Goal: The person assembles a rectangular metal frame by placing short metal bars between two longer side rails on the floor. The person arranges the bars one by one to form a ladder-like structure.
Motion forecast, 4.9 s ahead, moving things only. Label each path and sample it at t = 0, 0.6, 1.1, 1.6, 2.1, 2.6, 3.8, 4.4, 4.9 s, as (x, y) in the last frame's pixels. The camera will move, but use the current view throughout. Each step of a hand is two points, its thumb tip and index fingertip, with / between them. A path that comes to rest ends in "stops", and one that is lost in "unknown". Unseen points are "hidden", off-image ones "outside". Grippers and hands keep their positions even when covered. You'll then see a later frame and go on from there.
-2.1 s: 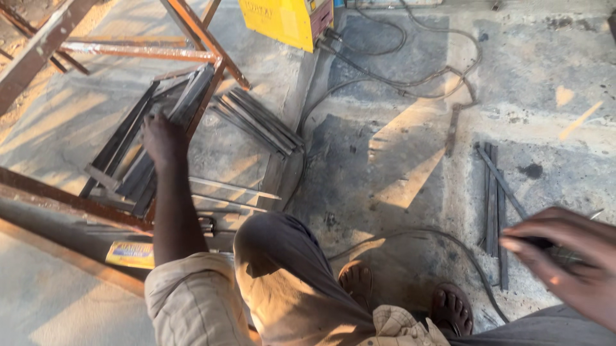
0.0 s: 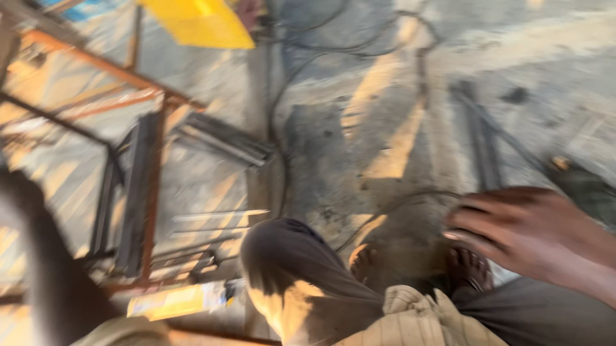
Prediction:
square welded metal frame: (53, 178) (132, 174) (161, 197) (175, 193) (158, 203) (174, 113) (366, 153) (362, 169) (355, 161)
left hand: (20, 164)/(26, 168) (165, 171)/(156, 169) (220, 204)/(221, 206) (227, 198)/(228, 197) (185, 192)/(179, 189) (150, 132)/(126, 131) (340, 157)/(343, 152) (372, 221)/(371, 210) (359, 213)/(365, 203)
right hand: (469, 247)/(456, 225) (480, 223)/(465, 208) (498, 232)/(474, 208) (488, 245)/(474, 219) (478, 275)/(471, 255) (468, 264)/(449, 240) (553, 193)/(562, 193) (495, 213)/(504, 210) (487, 213)/(501, 210)

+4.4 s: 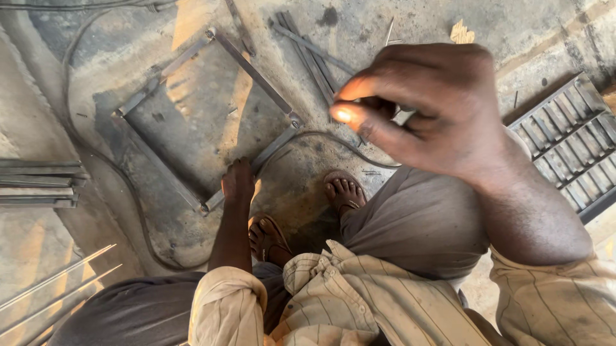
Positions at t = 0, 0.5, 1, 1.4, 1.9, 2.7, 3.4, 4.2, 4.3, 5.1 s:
square welded metal frame: (207, 120) (197, 114) (219, 119) (211, 112) (217, 116) (231, 111) stops
left hand: (253, 175)/(247, 164) (236, 173)/(239, 160) (250, 182)/(254, 166) (247, 169)/(247, 163) (251, 170)/(254, 166) (253, 139)/(244, 123) (78, 158)/(70, 143) (112, 162)/(95, 141) (109, 156)/(93, 139) (139, 148)/(128, 129)
right hand: (339, 107)/(346, 99) (331, 111)/(343, 100) (335, 122)/(342, 112) (345, 112)/(350, 101) (327, 125)/(338, 117) (335, 122)/(341, 108) (311, 136)/(316, 119) (301, 171)/(310, 153) (301, 173)/(312, 154) (279, 117)/(285, 98)

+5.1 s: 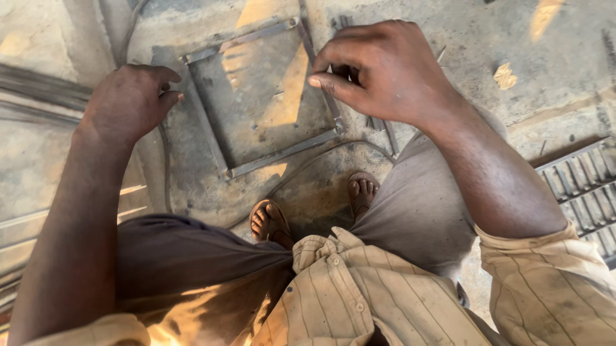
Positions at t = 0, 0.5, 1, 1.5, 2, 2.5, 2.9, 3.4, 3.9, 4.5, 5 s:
thin grey metal bar: (354, 45) (354, 45) (354, 45) (354, 45) (354, 45) (354, 45) (354, 45) (354, 45) (363, 53) (359, 63) (269, 79)
left hand: (181, 98)/(176, 80) (229, 142)/(240, 145) (322, 232)/(334, 222) (278, 196)/(276, 184) (260, 188)/(264, 175) (222, 138)/(235, 130) (237, 141)/(239, 127) (217, 109)/(212, 88) (200, 118)/(193, 102) (199, 110)/(189, 105) (87, 71)/(82, 68)
right hand: (314, 85)/(322, 72) (353, 124)/(355, 116) (350, 101)/(348, 88) (370, 190)/(368, 180) (357, 176)/(356, 172) (351, 153)/(350, 140) (365, 116)/(366, 107) (374, 73)/(379, 59) (375, 94)/(388, 80) (365, 89)/(374, 81) (274, 101)/(275, 100)

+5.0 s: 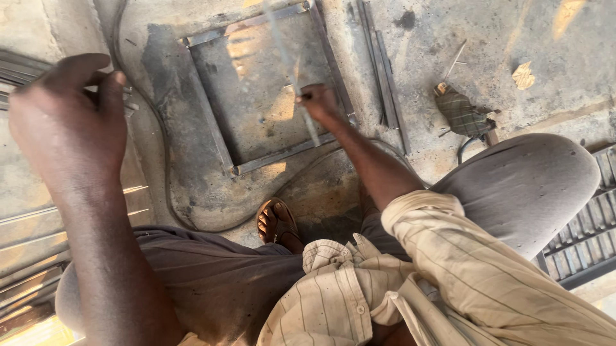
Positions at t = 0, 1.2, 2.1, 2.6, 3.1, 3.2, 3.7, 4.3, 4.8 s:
thin grey metal bar: (292, 75) (268, 89) (266, 86) (265, 88) (263, 83) (263, 83) (264, 84) stops
left hand: (108, 70)/(102, 67) (135, 90)/(120, 77) (141, 100)/(130, 86) (141, 97)/(132, 83) (153, 94)/(142, 80) (152, 95)/(141, 82) (151, 97)/(139, 80) (146, 100)/(138, 84) (152, 100)/(139, 83)
right hand: (293, 96)/(294, 95) (293, 160)/(290, 139) (283, 156)/(283, 146) (277, 147)/(291, 148) (276, 141)/(287, 139) (277, 141)/(288, 139) (274, 142)/(284, 141) (285, 154)/(283, 151) (288, 156)/(286, 152)

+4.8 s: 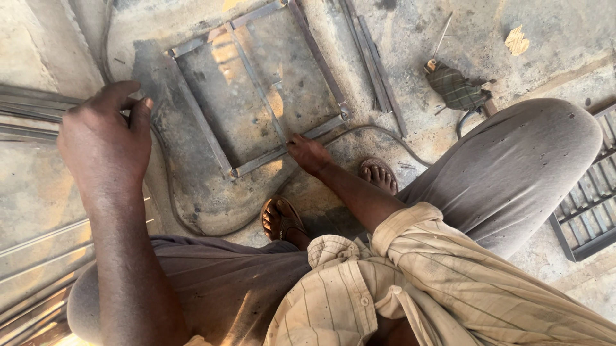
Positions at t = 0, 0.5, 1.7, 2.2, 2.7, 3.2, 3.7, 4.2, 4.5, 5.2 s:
thin grey metal bar: hidden hidden hidden (361, 47) (363, 37) (297, 61) (282, 73) (284, 79) (279, 77) (275, 77)
left hand: (148, 105)/(133, 89) (148, 103)/(134, 86) (152, 109)/(141, 95) (187, 109)/(172, 94) stops
right hand: (291, 150)/(289, 147) (292, 150)/(288, 146) (344, 97)/(343, 95) (374, 99)/(375, 92) (370, 71)/(371, 76) (308, 89)/(303, 104) (292, 111)/(300, 97) (304, 132)/(311, 130) (301, 136)/(304, 130) (298, 137)/(301, 129)

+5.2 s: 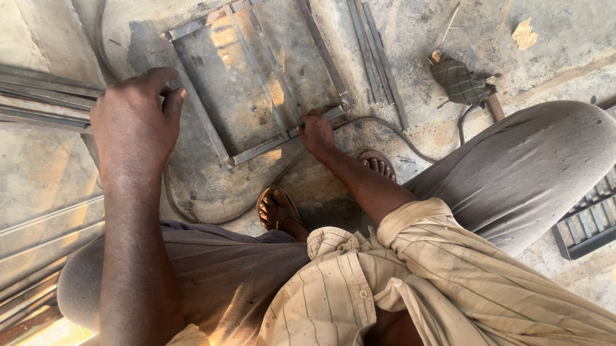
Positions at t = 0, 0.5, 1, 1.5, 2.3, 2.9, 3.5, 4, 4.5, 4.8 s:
right hand: (297, 127)/(300, 118) (295, 127)/(298, 118) (299, 140)/(300, 120) (299, 135)/(300, 123) (294, 132)/(298, 126) stops

